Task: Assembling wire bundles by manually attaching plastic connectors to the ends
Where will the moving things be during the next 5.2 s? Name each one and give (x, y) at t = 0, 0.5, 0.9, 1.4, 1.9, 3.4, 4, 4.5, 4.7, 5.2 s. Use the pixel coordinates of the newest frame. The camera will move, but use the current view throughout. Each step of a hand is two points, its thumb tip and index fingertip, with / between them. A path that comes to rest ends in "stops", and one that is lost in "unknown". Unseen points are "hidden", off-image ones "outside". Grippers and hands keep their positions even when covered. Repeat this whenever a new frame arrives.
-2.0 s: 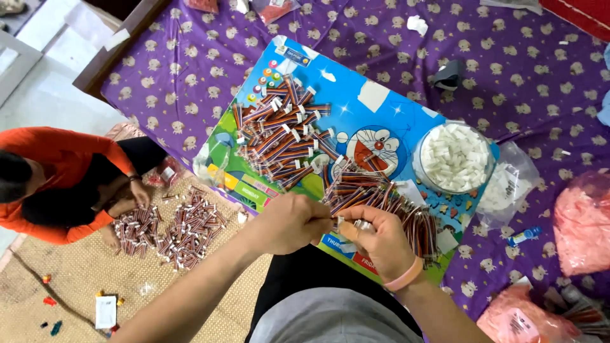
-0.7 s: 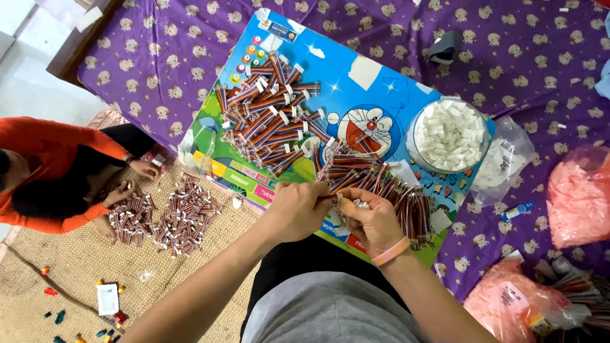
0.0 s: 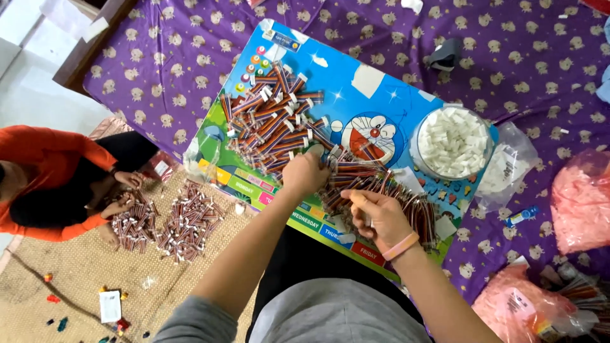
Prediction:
multicolored ribbon wire bundle: hidden (317, 200) (322, 188) (313, 209) (317, 234) (313, 229) (313, 233) (306, 234) (305, 233) (301, 239)
left hand: (330, 173)/(316, 172) (324, 178)/(311, 191) (339, 203)/(336, 217) (310, 183)/(326, 184) (342, 214)/(342, 234) (329, 229)/(337, 230) (326, 233)/(328, 242) (325, 232)/(323, 242) (323, 232)/(323, 242) (324, 238)/(322, 247)
right hand: (353, 192)/(345, 195) (320, 209)/(318, 219) (325, 213)/(320, 218) (319, 228)/(317, 236) (333, 195)/(323, 196) (339, 223)/(329, 208) (344, 225)/(333, 216) stops

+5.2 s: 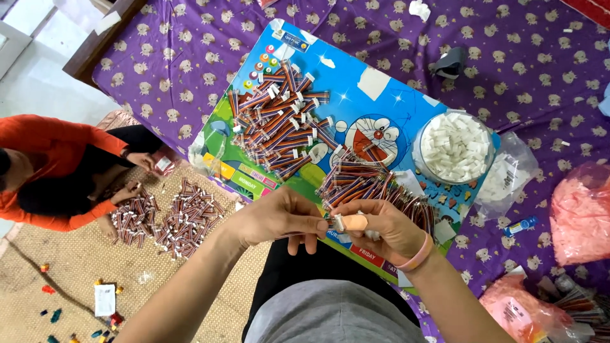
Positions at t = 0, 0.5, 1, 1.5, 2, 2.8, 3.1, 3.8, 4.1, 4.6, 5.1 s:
multicolored ribbon wire bundle: (305, 231) (312, 231) (323, 223) (324, 216) (323, 212) (307, 235) (309, 235) (326, 226) (327, 214) stops
handful of white plastic connectors: (373, 234) (371, 235) (365, 234) (365, 235) (366, 235) (372, 238) (372, 239) (364, 220) (360, 217) stops
left hand: (328, 230)/(326, 239) (327, 233)/(326, 241) (328, 234)/(328, 239) (329, 226)/(332, 232) (328, 223)/(334, 229) (329, 233)/(332, 241) (327, 235)/(331, 242) (330, 238)/(329, 242) (331, 225)/(329, 232) (328, 220)/(327, 233) (325, 216)/(318, 228)
right hand: (349, 224)/(338, 213) (349, 224)/(337, 217) (346, 219)/(336, 209) (347, 215)/(338, 210) (346, 213)/(337, 205) (350, 225)/(341, 216) (345, 225)/(336, 216) (342, 229)/(338, 223) (336, 219)/(335, 211) stops

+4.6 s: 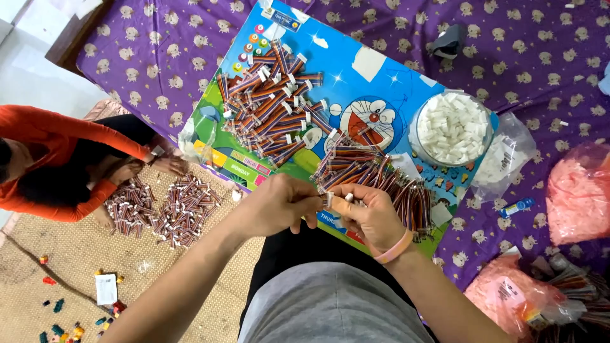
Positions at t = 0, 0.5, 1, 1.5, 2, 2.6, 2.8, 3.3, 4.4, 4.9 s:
multicolored ribbon wire bundle: (320, 200) (320, 200) (321, 188) (325, 183) hidden hidden hidden hidden hidden hidden
multicolored ribbon wire bundle: hidden hidden hidden hidden hidden (330, 180) (339, 173) (320, 197) (311, 215) (310, 226)
handful of white plastic connectors: (354, 199) (351, 200) (351, 188) (361, 209) (363, 215) (373, 220) hidden hidden (351, 205) (356, 216)
left hand: (320, 206)/(320, 219) (318, 202)/(310, 214) (321, 191)/(316, 194) (325, 191)/(317, 192) (319, 184)/(321, 183) (326, 188)/(316, 189) (334, 190)/(328, 205) (322, 174)/(334, 176) (330, 199)/(333, 209) (329, 210)/(334, 217)
right hand: (330, 201)/(329, 194) (328, 202)/(327, 196) (332, 190)/(327, 186) (338, 188)/(334, 183) (345, 191)/(343, 191) (361, 191)/(351, 194) (334, 199)/(329, 196) (325, 217)/(322, 216) (350, 185)/(331, 176) (340, 198)/(330, 187)

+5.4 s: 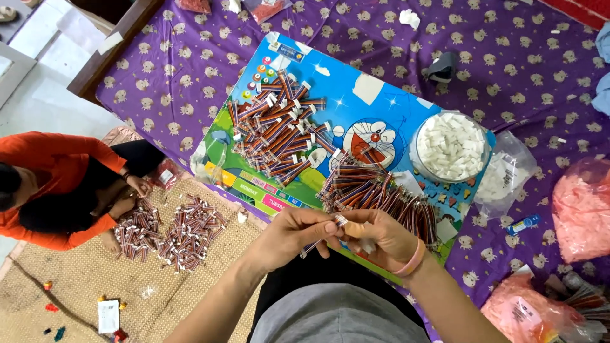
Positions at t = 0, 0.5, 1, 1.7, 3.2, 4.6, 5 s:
multicolored ribbon wire bundle: (315, 241) (314, 247) (304, 246) (312, 241) (326, 225) stops
handful of white plastic connectors: (367, 244) (367, 230) (370, 228) (375, 226) (370, 219) (363, 225) (360, 226)
small white plastic connector: (340, 220) (340, 236) (340, 232) (341, 233) (337, 226) stops
left hand: (337, 229)/(343, 236) (338, 246)/(342, 253) (332, 242)/(331, 250) (334, 239)/(332, 247) (325, 224)/(320, 236) (323, 227)/(327, 241) (328, 228)/(316, 244)

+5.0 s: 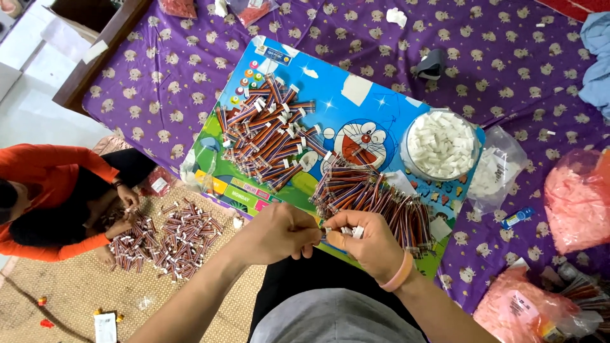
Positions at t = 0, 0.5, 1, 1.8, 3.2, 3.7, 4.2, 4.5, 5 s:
multicolored ribbon wire bundle: hidden hidden hidden (335, 220) (323, 230) (314, 229) (310, 216) (306, 211) (309, 220)
handful of white plastic connectors: (354, 232) (361, 224) (360, 211) hidden (358, 205) (356, 217) (354, 219) (355, 212) (357, 220)
small white plastic connector: hidden hidden hidden hidden (338, 205) (337, 205) (330, 194) (328, 188) (333, 211)
left hand: (320, 235)/(309, 252) (320, 225)/(317, 224) (316, 206)/(311, 210) (344, 221)/(345, 217) (342, 208)/(346, 217) (333, 214)/(338, 221) (330, 200)/(337, 206) (324, 196)/(332, 201) (328, 219)/(334, 222)
right hand: (326, 235)/(324, 229) (333, 225)/(331, 220) (330, 208)/(326, 203) (344, 215)/(339, 220) (364, 190)/(341, 180) (347, 202)/(337, 192) (342, 203)/(335, 194) (342, 193)/(331, 190) (334, 214)/(325, 208)

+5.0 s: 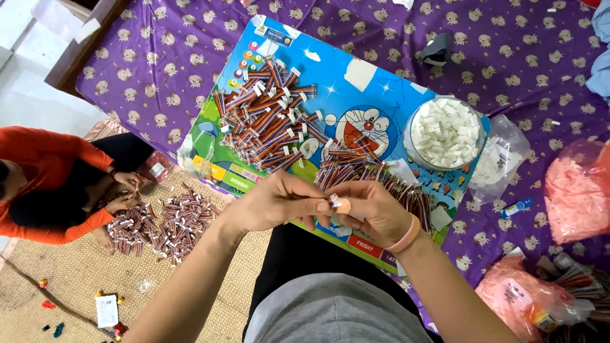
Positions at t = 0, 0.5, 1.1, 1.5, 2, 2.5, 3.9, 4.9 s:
multicolored ribbon wire bundle: (310, 210) (293, 217) (292, 217) (300, 214) (319, 206) (303, 208) (323, 200) (290, 158)
handful of white plastic connectors: (358, 210) (360, 219) (360, 219) (362, 220) (356, 203) (358, 198) (359, 203) (378, 210)
left hand: (329, 210)/(336, 213) (318, 216)/(322, 221) (319, 216)/(320, 223) (319, 214)/(321, 218) (320, 212)/(319, 219) (319, 195)/(319, 207) (326, 199)/(319, 206) (289, 175)/(291, 174)
right hand: (335, 204)/(326, 197) (338, 206)/(330, 198) (337, 208)/(329, 199) (339, 209)/(331, 199) (331, 208)/(326, 200) (334, 206)/(330, 197) (334, 204)/(330, 197) (368, 186)/(358, 181)

